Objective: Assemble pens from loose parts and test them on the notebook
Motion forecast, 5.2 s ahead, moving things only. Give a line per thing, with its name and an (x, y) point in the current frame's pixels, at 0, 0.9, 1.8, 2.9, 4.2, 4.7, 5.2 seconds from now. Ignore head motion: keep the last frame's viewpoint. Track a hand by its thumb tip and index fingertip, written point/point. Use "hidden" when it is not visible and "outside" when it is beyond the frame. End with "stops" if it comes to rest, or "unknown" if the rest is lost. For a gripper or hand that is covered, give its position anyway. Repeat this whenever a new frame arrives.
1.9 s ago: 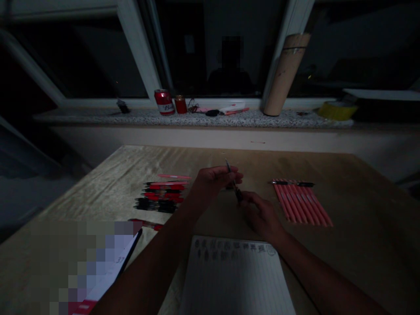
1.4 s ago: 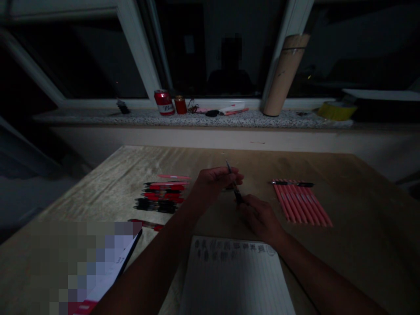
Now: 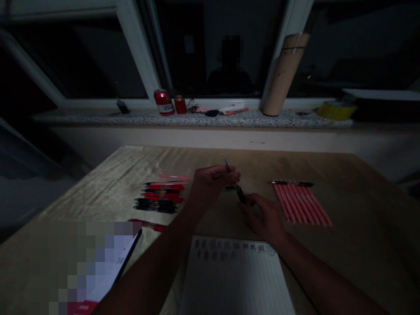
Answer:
black retractable pen body: (238, 189) (248, 187) (241, 188) stops
black pen grip sleeve: (230, 187) (232, 187) (219, 164) (222, 171) (232, 177) stops
small metal pen spring: hidden hidden (222, 191) (222, 191) hidden (225, 167) (223, 168)
left hand: (238, 174)/(236, 171) (229, 185)/(227, 180) (215, 165)/(216, 159) (219, 170)/(220, 165) (223, 190)/(222, 190) (221, 168)/(225, 169) (220, 168)/(221, 164)
right hand: (243, 205)/(243, 205) (247, 198)/(244, 192) (245, 199)/(240, 191) stops

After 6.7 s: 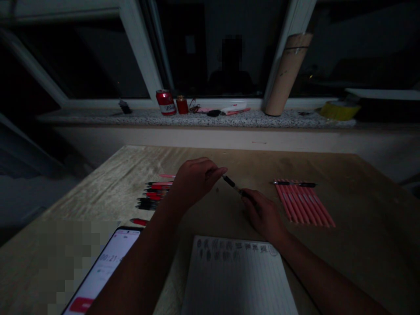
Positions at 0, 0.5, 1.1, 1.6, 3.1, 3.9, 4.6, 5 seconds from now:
silver pen tip cone: (218, 190) hidden hidden hidden (228, 172) stops
left hand: (226, 172)/(216, 178) (231, 174)/(223, 179) (221, 184)/(217, 184) (221, 181)/(221, 180) (228, 173)/(227, 170) (229, 170)/(229, 167) (229, 166)/(227, 168) (228, 167)/(228, 169)
right hand: (246, 201)/(240, 192) (246, 201)/(240, 192) (247, 200)/(242, 191) (247, 200)/(242, 191) (246, 200)/(242, 192) (247, 202)/(241, 193) (246, 202)/(245, 196) (246, 203)/(245, 199)

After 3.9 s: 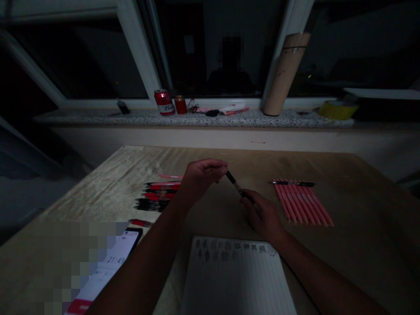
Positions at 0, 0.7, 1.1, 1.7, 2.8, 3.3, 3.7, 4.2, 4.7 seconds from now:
black retractable pen body: (240, 190) (239, 190) (239, 190) (239, 189) (234, 180) (234, 180) (234, 181) (235, 180) (233, 185)
black pen grip sleeve: (231, 178) (230, 176) (229, 177) (232, 174) (221, 165) (221, 165) (220, 165) (221, 165) (224, 169)
silver pen tip cone: (226, 170) (224, 169) (225, 171) (227, 163) (214, 157) (214, 156) (214, 157) (215, 157) (218, 159)
left hand: (227, 170)/(228, 166) (227, 166)/(226, 168) (226, 167)/(227, 169) (229, 166)/(233, 165) (217, 158)/(220, 156) (218, 159)/(220, 156) (217, 158)/(219, 156) (216, 158)/(219, 156) (220, 159)/(222, 159)
right hand: (246, 202)/(240, 193) (244, 202)/(243, 196) (244, 203)/(244, 199) (248, 202)/(238, 199) (250, 200)/(245, 205) (250, 200)/(245, 202) (247, 201)/(245, 199) (251, 200)/(244, 203) (242, 204)/(243, 194)

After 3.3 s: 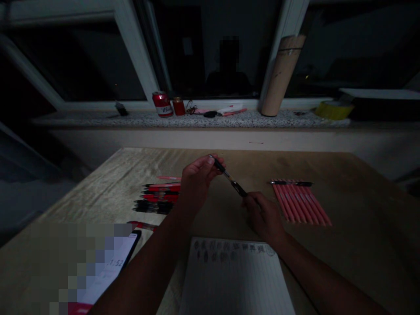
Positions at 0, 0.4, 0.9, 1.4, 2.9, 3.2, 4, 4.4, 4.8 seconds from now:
black retractable pen body: (232, 181) (231, 181) (233, 180) (231, 186) (235, 191) (236, 190) (258, 193) (258, 196) (258, 197)
black pen grip sleeve: (219, 166) (218, 166) (219, 166) (222, 170) (226, 175) (225, 173) (243, 198) stops
silver pen tip cone: (212, 157) (212, 158) (212, 158) (216, 160) (221, 166) (219, 165) (231, 190) (236, 201) (235, 202)
left hand: (215, 160)/(218, 157) (214, 159)/(217, 157) (213, 159)/(217, 157) (218, 161)/(220, 160) (223, 166)/(227, 168) (220, 164)/(225, 168) (238, 205)/(236, 200) stops
right hand: (248, 200)/(244, 202) (245, 202)/(243, 200) (249, 201)/(243, 203) (240, 205)/(241, 195) (241, 207)/(241, 208) (245, 204)/(242, 206) (279, 182)/(269, 189) (279, 184)/(273, 194) (281, 184)/(273, 194)

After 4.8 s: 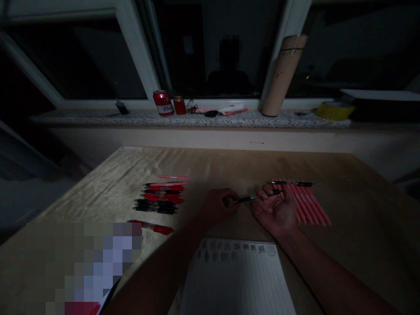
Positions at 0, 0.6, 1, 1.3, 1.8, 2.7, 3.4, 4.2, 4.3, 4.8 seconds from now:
black retractable pen body: (259, 197) (259, 197) (259, 196) (255, 196) (271, 218) (274, 235) (273, 236) (273, 241) (276, 238) (275, 235)
black pen grip sleeve: (244, 199) (244, 199) (244, 199) (242, 198) (252, 232) hidden hidden hidden hidden hidden
left hand: (238, 206)/(238, 201) (238, 205)/(238, 200) (238, 206)/(238, 201) (236, 204)/(236, 199) (241, 222)/(241, 216) (243, 229)/(239, 225) (244, 231)/(238, 225) stops
right hand: (281, 184)/(274, 194) (279, 185)/(274, 195) (280, 184)/(274, 195) (270, 184)/(260, 191) (250, 221)/(259, 225) (247, 239)/(261, 248) (248, 241)/(261, 250) (248, 245)/(262, 253) (249, 242)/(263, 251) (251, 240)/(265, 249)

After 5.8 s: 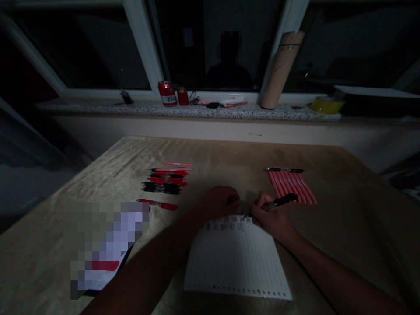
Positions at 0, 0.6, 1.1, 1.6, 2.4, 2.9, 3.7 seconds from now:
black retractable pen body: (274, 204) (265, 191) (262, 185) (285, 166) (290, 170) stops
black pen grip sleeve: hidden (249, 196) (245, 189) (267, 167) (276, 169) stops
silver pen tip cone: hidden (240, 198) (236, 191) (258, 168) (268, 169) stops
left hand: (241, 204)/(237, 204) (243, 199)/(239, 205) (239, 193)/(236, 198) (260, 167)/(255, 175) (269, 169)/(266, 177) stops
right hand: (249, 204)/(261, 212) (286, 180)/(262, 189) (289, 175)/(274, 184) (310, 166)/(307, 169) (307, 168)/(308, 177) stops

